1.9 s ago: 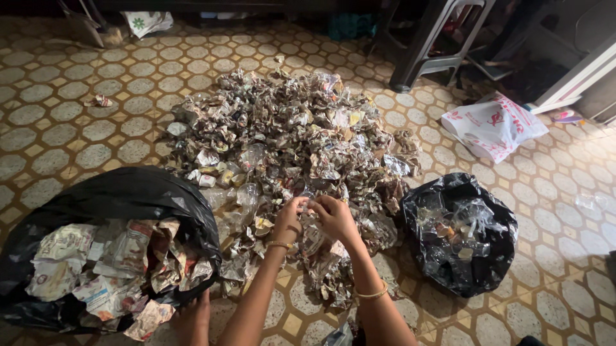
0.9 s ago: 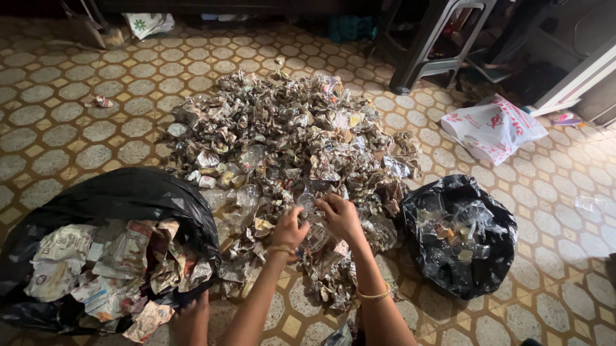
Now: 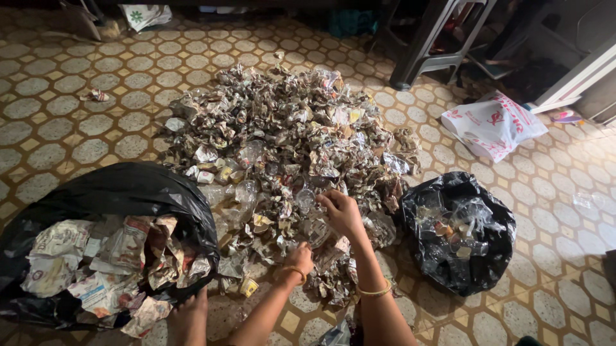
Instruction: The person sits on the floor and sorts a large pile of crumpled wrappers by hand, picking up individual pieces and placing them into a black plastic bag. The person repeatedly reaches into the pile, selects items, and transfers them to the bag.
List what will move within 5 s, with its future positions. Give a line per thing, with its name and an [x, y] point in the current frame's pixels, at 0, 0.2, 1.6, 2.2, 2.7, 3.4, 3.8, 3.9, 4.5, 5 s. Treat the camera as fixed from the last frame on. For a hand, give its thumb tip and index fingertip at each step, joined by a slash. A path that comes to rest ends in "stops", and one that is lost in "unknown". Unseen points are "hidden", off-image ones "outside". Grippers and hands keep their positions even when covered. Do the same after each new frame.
crumpled newspaper scrap: [317, 226] [317, 226] [315, 226] [316, 224] [319, 219] [314, 212] [315, 215] [314, 217] [155, 197] [118, 230]
cream paper scrap with red print: hidden hidden [313, 252] [309, 238] [307, 206] [309, 198] [312, 200] [313, 200] [156, 192] [111, 227]
left hand: [307, 256]/[309, 248] [308, 259]/[309, 251] [315, 267]/[309, 248] [304, 241]/[306, 238] [316, 212]/[316, 211] [298, 191]/[303, 192] [314, 198]/[316, 194] [311, 195]/[312, 192] [139, 197]/[135, 198] [124, 235]/[93, 231]
right hand: [319, 197]/[320, 199] [319, 197]/[320, 200] [315, 201]/[314, 202] [318, 198]/[319, 200] [318, 201]/[320, 198] [325, 192]/[323, 199] [320, 193]/[312, 194] [317, 194]/[313, 197] [334, 178]/[332, 184] [298, 184]/[302, 186]

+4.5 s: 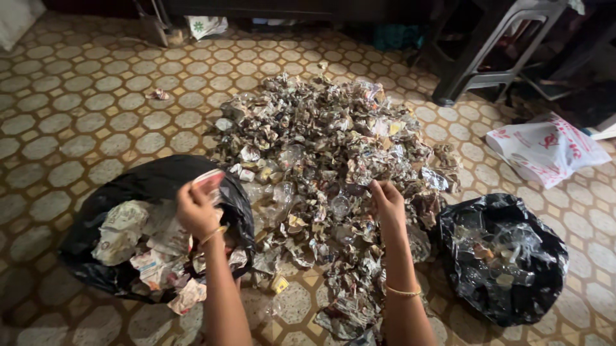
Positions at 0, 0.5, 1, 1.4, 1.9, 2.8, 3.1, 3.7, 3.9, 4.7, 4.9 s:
large black plastic bag: [159, 227] [159, 227] [159, 227] [162, 223] [170, 220] [208, 169] stops
crumpled newspaper scrap: [208, 185] [171, 210] [192, 211] hidden hidden hidden hidden hidden hidden hidden hidden
cream paper scrap with red print: [209, 180] [166, 207] [190, 206] [214, 219] hidden hidden hidden hidden hidden hidden hidden
left hand: [195, 183]/[191, 183] [176, 215]/[151, 209] [197, 213]/[183, 196] [217, 220]/[221, 216] [217, 209]/[207, 199] [289, 145]/[284, 146] [335, 160]/[325, 165] [331, 157]/[329, 156] [328, 139]/[324, 138] [352, 147]/[344, 128] [352, 156]/[345, 136]
right hand: [375, 184]/[372, 191] [338, 187]/[341, 189] [301, 197]/[306, 198] [246, 234]/[254, 229] [267, 191]/[260, 195] [361, 126]/[370, 129] [359, 132]/[364, 128] [353, 134]/[356, 134] [348, 147]/[350, 144] [357, 143]/[363, 133] [359, 151]/[360, 147]

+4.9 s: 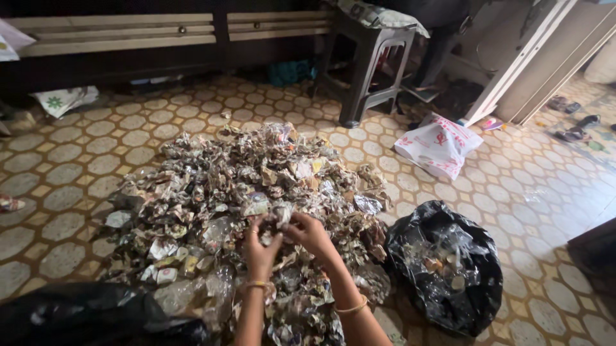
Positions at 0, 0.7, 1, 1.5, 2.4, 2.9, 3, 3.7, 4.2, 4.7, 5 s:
tan paper scrap: [276, 221] [298, 242] [286, 240] [292, 240] [290, 238] [295, 240] [301, 247] [315, 282] [316, 281] [314, 287] [313, 291]
colourful printed paper strip: hidden hidden hidden hidden hidden hidden hidden hidden [319, 244] [308, 241] [300, 239]
left hand: [281, 234]/[266, 215] [299, 246]/[293, 244] [272, 240]/[273, 248] [282, 239]/[278, 247] [277, 238]/[276, 233] [232, 237]/[236, 244] [236, 239]/[238, 240] outside/[325, 301] outside/[284, 271] [266, 269]/[311, 243] [298, 236]/[293, 231]
right hand: [287, 227]/[287, 221] [303, 247]/[309, 245] [322, 230]/[321, 233] [312, 235]/[309, 239] [317, 232]/[313, 233] [320, 225]/[316, 222] [302, 230]/[295, 229] [307, 244]/[308, 242] [310, 254]/[312, 253] [316, 241]/[313, 242] [301, 251]/[302, 251]

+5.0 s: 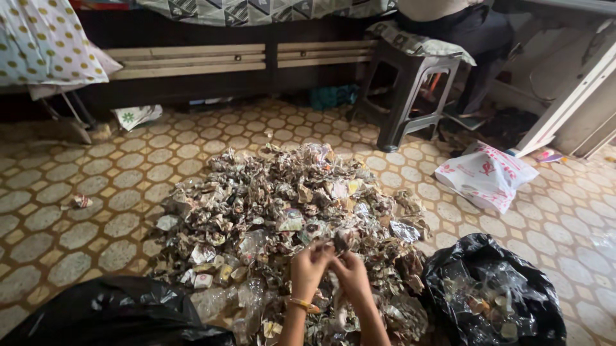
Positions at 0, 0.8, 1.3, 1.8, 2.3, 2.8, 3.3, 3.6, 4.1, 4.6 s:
large black plastic bag: [116, 314] [116, 314] [116, 314] [116, 314] [116, 314] [116, 314] outside outside [109, 331] [132, 294]
tan paper scrap: [340, 300] [337, 309] [336, 315] [321, 304] [346, 294] [325, 284] [126, 322] [170, 339] hidden hidden
colourful printed paper strip: [330, 246] [312, 247] [295, 270] [286, 242] [262, 246] [315, 248] [124, 297] [179, 322] hidden hidden
left hand: [329, 243]/[324, 237] [260, 235]/[261, 234] [299, 243]/[299, 243] [286, 251]/[263, 236] [256, 245]/[261, 262] [320, 266]/[321, 265] [113, 328]/[103, 324] [151, 339]/[146, 340] [164, 291]/[132, 292] [244, 248]/[231, 254]
right hand: [330, 258]/[330, 259] [377, 247]/[376, 248] [300, 286]/[299, 286] [306, 275]/[306, 283] [340, 258]/[337, 260] [337, 243]/[337, 235] outside/[204, 337] [203, 323]/[214, 288] [222, 310]/[226, 289] [290, 260]/[289, 255]

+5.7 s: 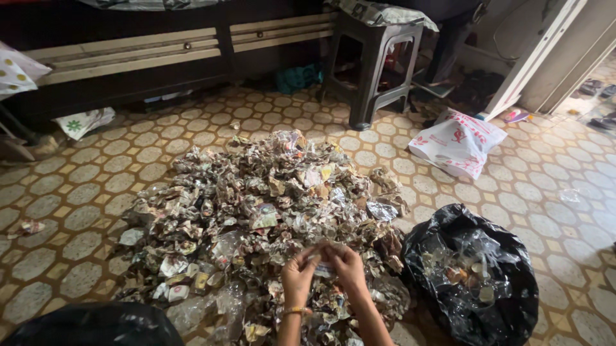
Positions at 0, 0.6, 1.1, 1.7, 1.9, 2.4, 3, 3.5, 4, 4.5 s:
large black plastic bag: [96, 327] [96, 327] [96, 327] [96, 327] [96, 327] [96, 327] [96, 327] [96, 327] [96, 327] outside
paper scrap with orange spot: [322, 261] [288, 274] [258, 292] [263, 306] [279, 300] [281, 299] [293, 306] [283, 301] outside outside
pale greenish paper scrap: hidden hidden hidden [307, 245] [288, 249] [291, 257] [297, 261] [293, 267] [108, 321] outside
left hand: [319, 255]/[316, 247] [248, 248]/[253, 248] [231, 251]/[237, 258] [255, 255]/[257, 258] [279, 256]/[268, 256] [281, 251]/[275, 252] [294, 262]/[295, 258] [285, 260]/[282, 258] [49, 341]/[80, 338] outside
right hand: [329, 250]/[325, 246] [300, 270]/[293, 266] [265, 300]/[268, 299] [301, 248]/[306, 247] [295, 254]/[299, 251] [304, 249]/[305, 250] [303, 261]/[303, 254] [304, 258]/[298, 257] [254, 268]/[259, 268] outside/[199, 314]

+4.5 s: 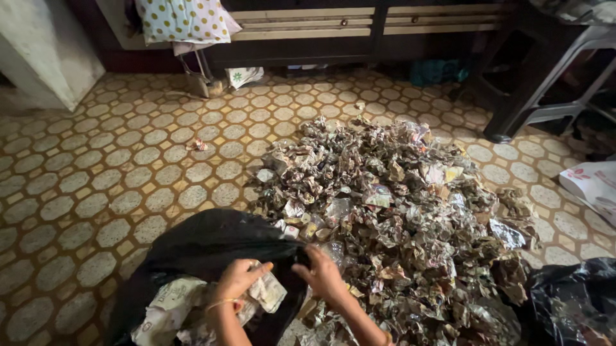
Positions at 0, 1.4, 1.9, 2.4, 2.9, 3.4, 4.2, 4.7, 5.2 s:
large black plastic bag: [207, 277] [269, 236] stops
beige printed paper scrap: hidden [488, 256] [435, 247] [426, 239] [417, 237] [396, 243] [387, 248] [377, 239] [406, 281]
left hand: [266, 261]/[257, 271] [397, 225]/[398, 220] [421, 231]/[418, 229] [405, 223]/[405, 222] [379, 215]/[383, 213] [388, 221]/[383, 221] [384, 224]/[377, 224] [362, 221]/[367, 218] [428, 260]/[417, 247]
right hand: [295, 269]/[308, 250] [477, 259]/[474, 257] [455, 246]/[447, 239] [437, 246]/[446, 233] [452, 234]/[446, 234] [406, 233]/[404, 237] [399, 235]/[398, 240] [457, 230]/[436, 229] [462, 229]/[434, 220]

